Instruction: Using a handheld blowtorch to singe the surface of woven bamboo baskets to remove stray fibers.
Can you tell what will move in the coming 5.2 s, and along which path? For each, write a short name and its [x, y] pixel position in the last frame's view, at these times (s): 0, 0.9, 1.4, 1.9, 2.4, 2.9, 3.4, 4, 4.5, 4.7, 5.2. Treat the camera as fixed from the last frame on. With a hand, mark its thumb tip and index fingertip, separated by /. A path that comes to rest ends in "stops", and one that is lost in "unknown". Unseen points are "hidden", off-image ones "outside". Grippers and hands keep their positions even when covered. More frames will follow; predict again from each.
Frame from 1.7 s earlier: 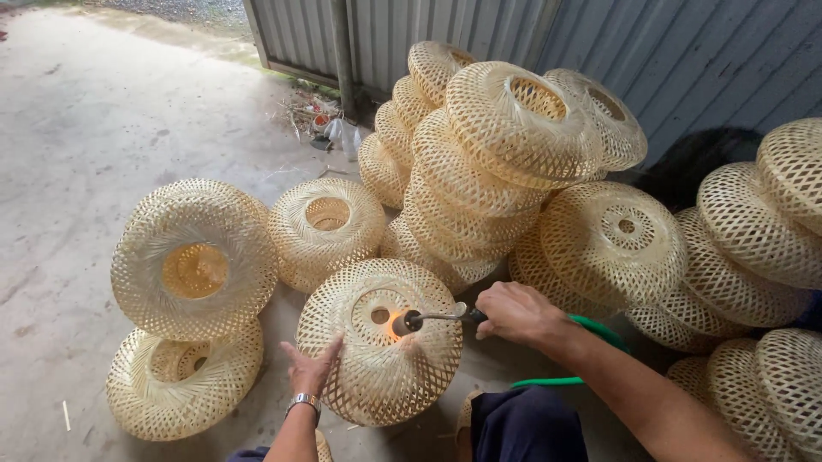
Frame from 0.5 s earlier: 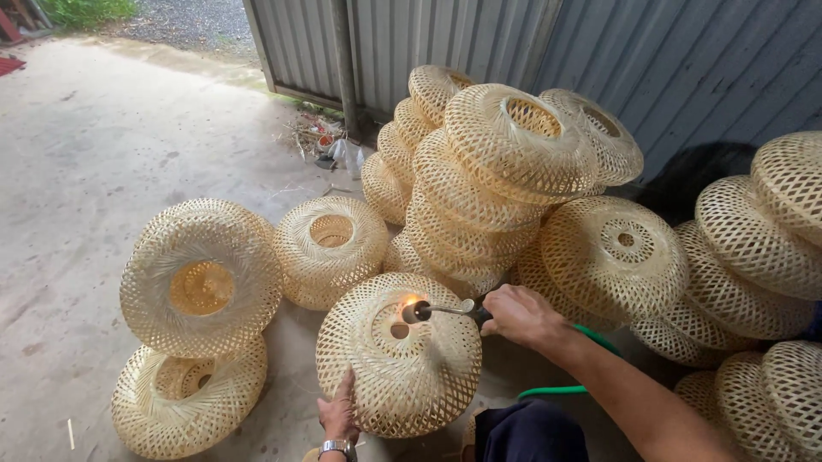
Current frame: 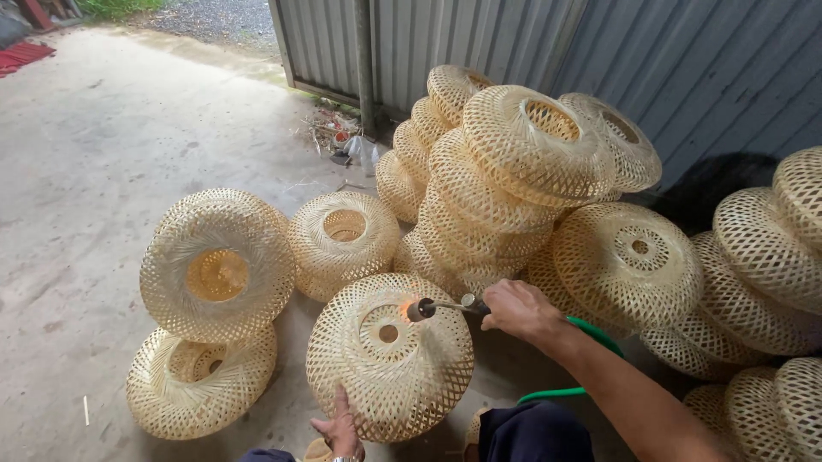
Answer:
blowtorch with green hose: [455, 305] [454, 276] [436, 282] [432, 268] [485, 290] [472, 342] [515, 313] [506, 300] [474, 248] [461, 234] [460, 253]
round woven bamboo basket: [389, 355] [397, 357] [392, 357] [395, 358] [393, 344] [392, 339] [392, 338] [345, 322] [358, 336] [364, 334] [357, 331]
left hand: [339, 392]/[318, 422] [359, 392]/[329, 426] [363, 398]/[357, 411] [355, 387]/[331, 419] [373, 388]/[352, 423] [380, 375]/[360, 355] [423, 388]/[404, 313] [371, 389]/[366, 304] [345, 421]/[383, 332] [351, 422]/[389, 333] [384, 397]/[385, 315]
right hand: [484, 326]/[496, 308] [480, 293]/[484, 287] [462, 300]/[467, 289] [455, 274]/[460, 274] [511, 318]/[523, 302] [503, 364]/[515, 343] [547, 342]/[562, 327] [540, 326]/[554, 312] [509, 270]/[519, 252] [490, 266]/[515, 258] [500, 281]/[517, 275]

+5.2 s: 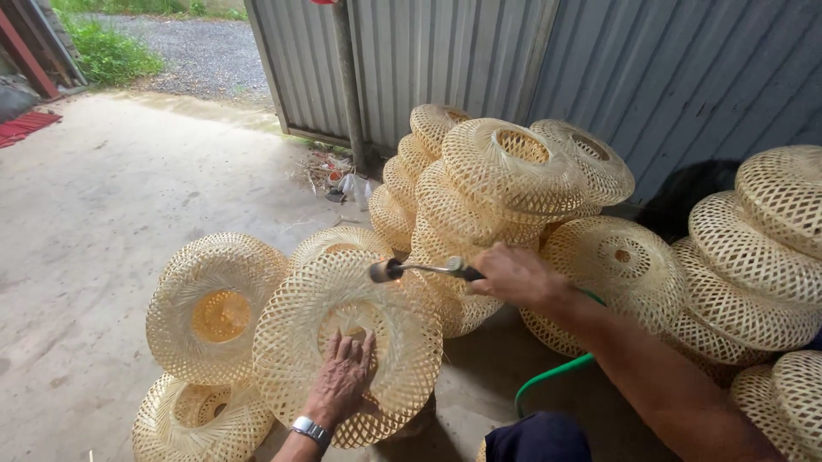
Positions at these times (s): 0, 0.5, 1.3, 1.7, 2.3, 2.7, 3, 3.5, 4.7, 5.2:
blowtorch with green hose: [434, 268] [446, 247] [462, 288] [447, 285] [437, 309] [456, 302] [467, 294] [481, 286] [394, 219] [417, 202]
round woven bamboo basket: [347, 349] [349, 342] [321, 347] [312, 354] [299, 336] [296, 323] [287, 325] [262, 344] hidden hidden
left hand: [375, 413]/[373, 332] [369, 416]/[377, 349] [369, 367]/[309, 323] [348, 351]/[282, 336] [269, 327]/[288, 345] [227, 359]/[271, 341] [218, 368]/[272, 333] [210, 340]/[257, 303] unknown
right hand: [472, 291]/[488, 285] [477, 269]/[498, 257] [502, 307]/[507, 298] [486, 308]/[489, 300] [477, 333]/[482, 322] [494, 332]/[496, 321] [506, 325]/[509, 313] [522, 314]/[532, 318] [430, 247]/[452, 238] [448, 226]/[469, 209]

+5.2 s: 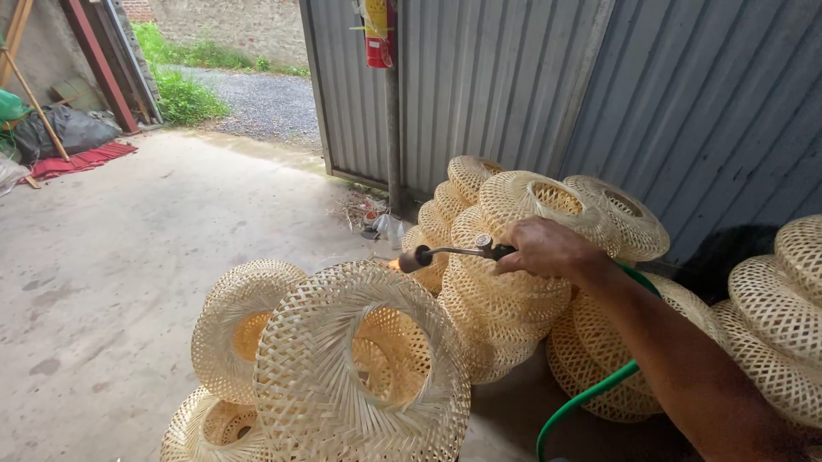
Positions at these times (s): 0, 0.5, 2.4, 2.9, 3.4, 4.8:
blowtorch with green hose: [464, 252] [415, 262] [441, 261] [475, 247] [477, 251] [453, 318]
round woven bamboo basket: hidden [386, 375] hidden hidden [318, 366] [201, 431]
right hand: [492, 276]/[512, 262] [459, 287]/[474, 269] [481, 287]/[492, 275] [509, 276]/[522, 259] [513, 281]/[521, 264] [490, 349]/[494, 324]

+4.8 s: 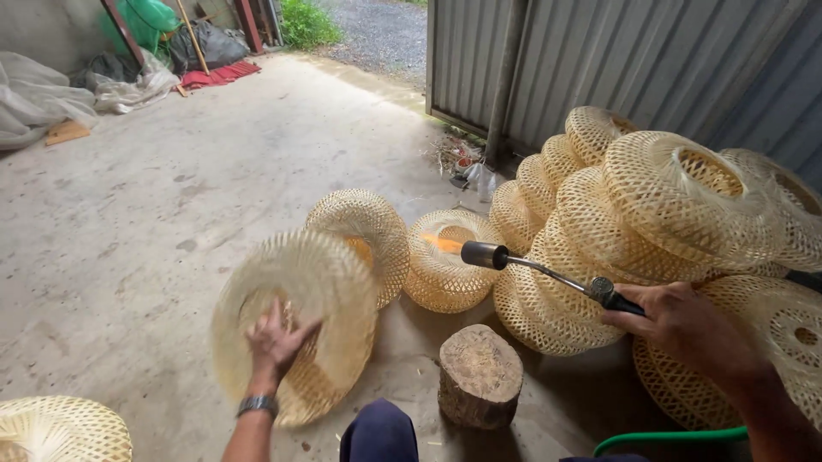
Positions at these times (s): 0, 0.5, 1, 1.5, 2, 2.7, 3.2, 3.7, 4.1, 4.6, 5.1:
blowtorch with green hose: [560, 278] [544, 286] [546, 303] [586, 348] [609, 344] [575, 308] [507, 299] [548, 286] [540, 293] [558, 295] [567, 301]
round woven bamboo basket: [369, 249] [369, 249] [369, 249] [347, 300] [389, 324] [475, 330] [491, 334] [492, 342] [487, 338] [485, 339] [475, 342]
right hand: [600, 320]/[607, 295] [572, 315]/[584, 311] [573, 338]/[582, 321] [635, 398]/[632, 361] [639, 393]/[648, 363] [597, 340]/[617, 333] [537, 319]/[543, 319] [572, 296]/[575, 299] [571, 307]/[581, 304] [585, 317]/[595, 309] [590, 327]/[604, 320]

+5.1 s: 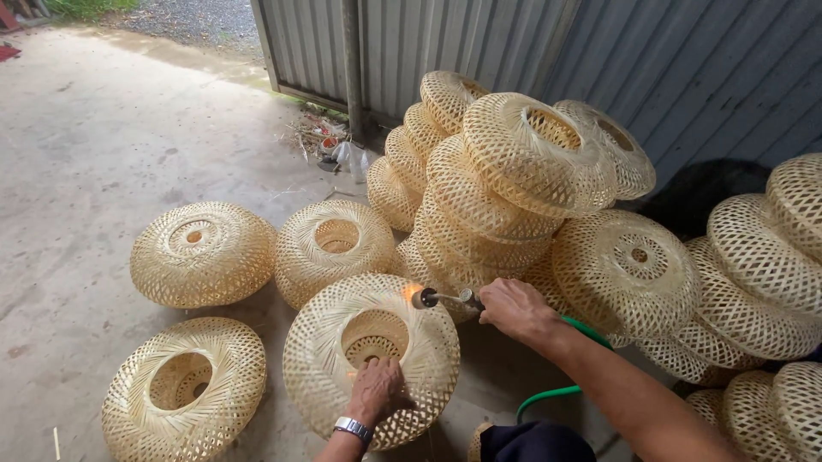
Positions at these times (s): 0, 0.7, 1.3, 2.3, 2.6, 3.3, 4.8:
blowtorch with green hose: [453, 298] [433, 299] [420, 303] [431, 311] [446, 302] [445, 298] [467, 325]
left hand: [411, 409]/[394, 370] [389, 423]/[382, 381] [411, 400]/[398, 370] [413, 391]/[405, 366] [405, 414]/[397, 341] [411, 412]/[397, 350] [393, 406]/[384, 364]
right hand: [481, 322]/[493, 309] [465, 316]/[475, 305] [455, 317]/[463, 309] [464, 331]/[480, 320] [477, 324]/[491, 314] [478, 316]/[482, 316] [500, 351]/[509, 347]

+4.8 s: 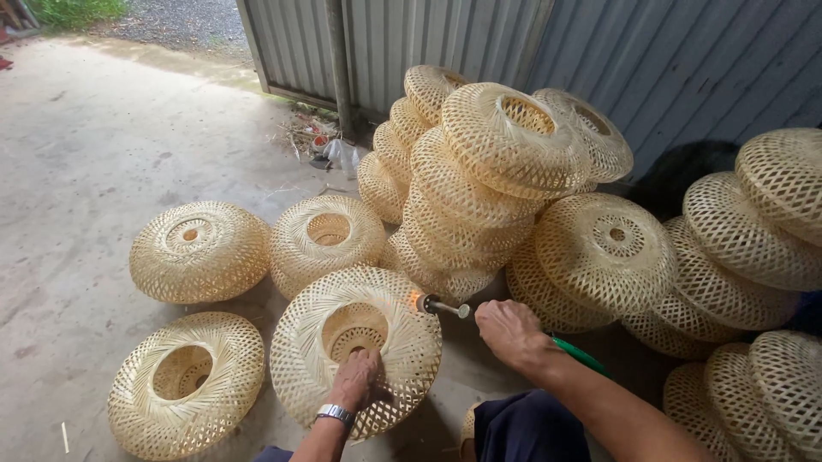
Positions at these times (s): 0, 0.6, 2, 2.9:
blowtorch with green hose: [451, 309] [424, 299] [410, 318] [447, 310]
round woven bamboo basket: [356, 350] [373, 366] [366, 343] [365, 359]
left hand: [386, 395]/[377, 355] [407, 409]/[397, 360] [414, 392]/[392, 342] [406, 399]/[384, 342]
right hand: [482, 332]/[492, 328] [457, 317]/[461, 321] [450, 330]/[458, 324] [479, 333]/[489, 323]

